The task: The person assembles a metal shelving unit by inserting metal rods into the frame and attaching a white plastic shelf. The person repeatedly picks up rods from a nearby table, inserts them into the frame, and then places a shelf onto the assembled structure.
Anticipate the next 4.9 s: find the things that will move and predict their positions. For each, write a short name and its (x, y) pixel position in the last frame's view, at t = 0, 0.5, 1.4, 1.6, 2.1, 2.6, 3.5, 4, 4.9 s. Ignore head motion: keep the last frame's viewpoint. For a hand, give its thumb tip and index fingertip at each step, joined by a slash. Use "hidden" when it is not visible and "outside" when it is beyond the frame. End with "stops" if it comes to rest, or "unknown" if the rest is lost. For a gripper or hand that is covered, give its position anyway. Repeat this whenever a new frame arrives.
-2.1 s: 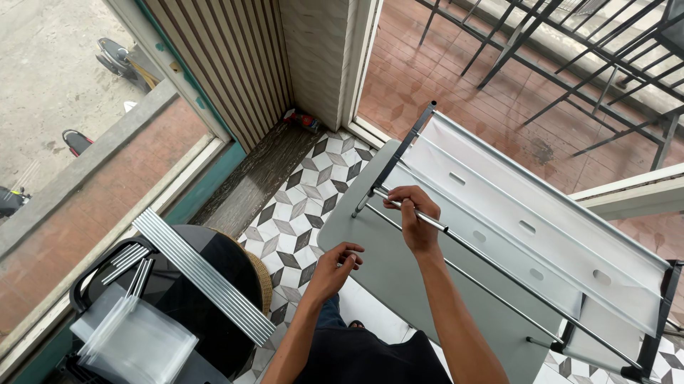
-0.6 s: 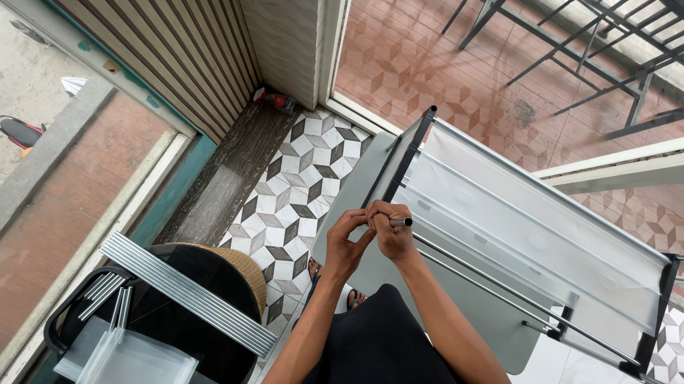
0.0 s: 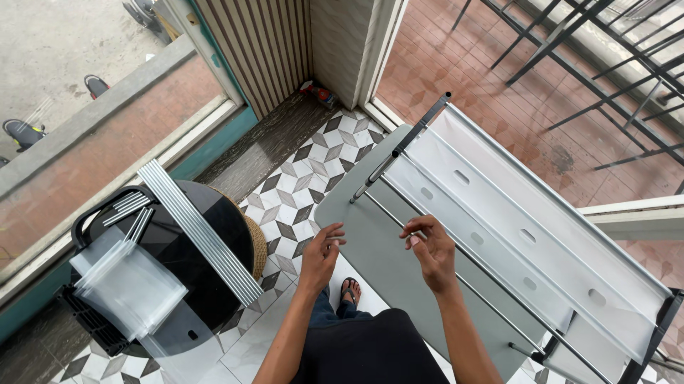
short silver metal rod: (137, 224) (137, 224) (137, 224) (137, 224) (137, 224) (199, 248) (267, 291) (274, 322) (448, 223)
left hand: (337, 243)/(341, 224) (305, 344)/(308, 329) (280, 374)/(283, 362) outside/(305, 375) outside outside (259, 372)/(267, 361) (246, 330)/(258, 323) (373, 160)/(378, 144)
right hand: (412, 240)/(408, 228) (355, 298)/(351, 300) (263, 280)/(259, 279) (239, 272)/(233, 269) (198, 265)/(188, 261) (208, 264)/(202, 257) (264, 283)/(258, 285) (293, 292)/(280, 316) (487, 213)/(449, 228)

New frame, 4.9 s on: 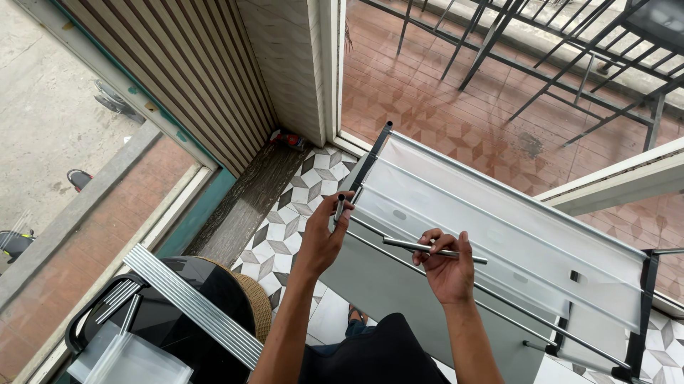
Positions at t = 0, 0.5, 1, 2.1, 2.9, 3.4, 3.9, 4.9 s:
short silver metal rod: (434, 251) (427, 159) (403, 117) (401, 105) (349, 251) stops
left hand: (349, 210)/(351, 194) (313, 208)/(329, 194) (376, 144)/(371, 125) (382, 140)/(378, 124) (360, 144)/(363, 132) (295, 199)/(314, 224) (295, 222)/(316, 217) outside
right hand: (468, 231)/(436, 254) (424, 145)/(408, 142) (396, 103)/(385, 107) (391, 95)/(388, 99) outside outside outside outside

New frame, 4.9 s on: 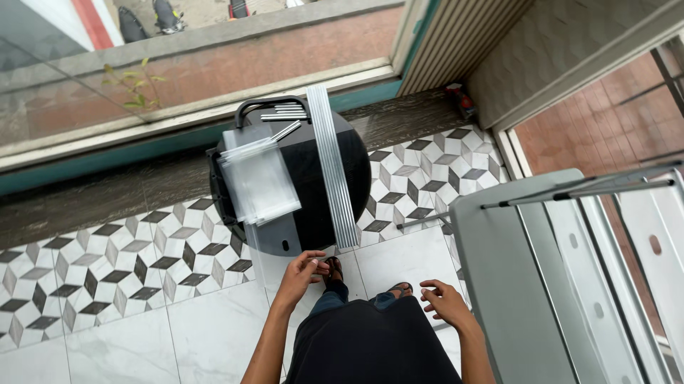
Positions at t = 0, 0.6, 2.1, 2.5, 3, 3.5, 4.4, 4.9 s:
translucent white plastic sheet: (260, 183) (260, 183) (328, 219) (376, 241) (438, 304) (465, 341) outside outside
left hand: (315, 260)/(324, 255) (223, 336)/(233, 329) (264, 219)/(274, 214) (327, 254)/(334, 242) (382, 321)/(385, 301) outside outside outside
right hand: (424, 291)/(421, 287) (272, 245)/(272, 243) (297, 261)/(297, 261) (346, 311)/(358, 277) outside outside outside outside

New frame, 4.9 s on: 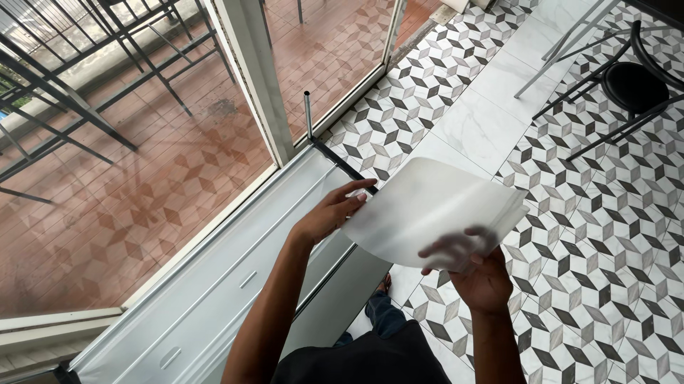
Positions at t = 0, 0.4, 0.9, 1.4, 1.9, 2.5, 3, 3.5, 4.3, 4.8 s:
translucent white plastic sheet: (433, 213) (390, 110) (390, 96) (387, 95) (386, 99) (367, 113) (374, 122) (379, 121) (376, 122) (374, 123)
left hand: (365, 197)/(374, 184) (311, 76)/(309, 57) (315, 50)/(316, 23) (311, 48)/(309, 22) (307, 56)/(307, 32) (305, 65)/(307, 49) (313, 73)/(313, 60) (311, 72)/(321, 62) (305, 77)/(311, 76) (310, 75)/(327, 74)
right hand: (478, 256)/(467, 229) (437, 186)/(433, 171) (434, 176)/(430, 164) (433, 181)/(432, 167) (434, 183)/(433, 169) (422, 191)/(428, 190) (426, 191)/(428, 177) stops

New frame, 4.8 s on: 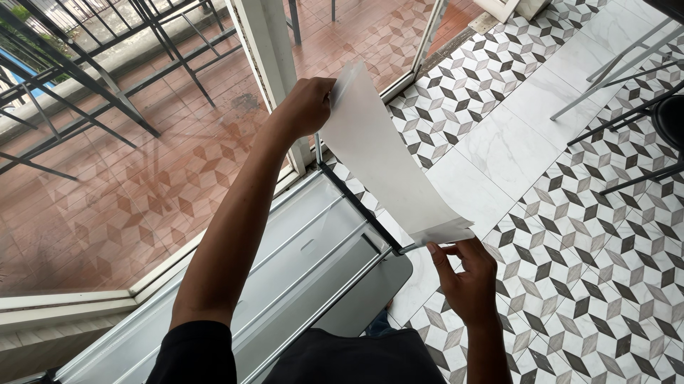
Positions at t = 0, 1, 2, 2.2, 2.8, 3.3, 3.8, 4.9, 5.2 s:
translucent white plastic sheet: (385, 160) (382, 170) (380, 183) (377, 179) (385, 168) (388, 168) stops
left hand: (322, 99)/(341, 98) (325, 106)/(338, 109) (316, 126)/(323, 118) (316, 127)/(328, 115) (316, 140)/(312, 123) (312, 138)/(308, 125) (311, 139)/(308, 126) (308, 139)/(316, 131) (307, 138)/(316, 137)
right hand: (431, 245)/(434, 230) (432, 243)/(435, 228) (432, 255)/(435, 220) (439, 202)/(431, 153) (340, 82)/(340, 70) (358, 84)/(347, 80) (354, 86)/(344, 82) (348, 85)/(336, 82) (351, 86)/(338, 82)

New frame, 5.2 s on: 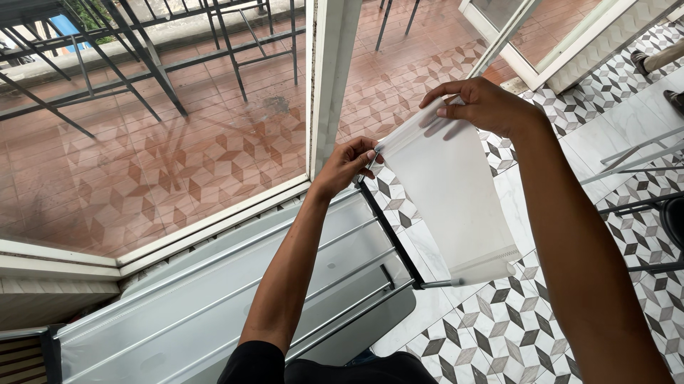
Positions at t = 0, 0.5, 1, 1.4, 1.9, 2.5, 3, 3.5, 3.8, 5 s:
right hand: (437, 114)/(423, 107) (439, 118)/(426, 113) (434, 112)/(419, 106) (427, 108)/(411, 103) (437, 110)/(423, 106) (402, 140)/(389, 132) (382, 141)/(374, 141) (393, 161)/(382, 151) (395, 154)/(385, 150) (375, 152)/(371, 147)

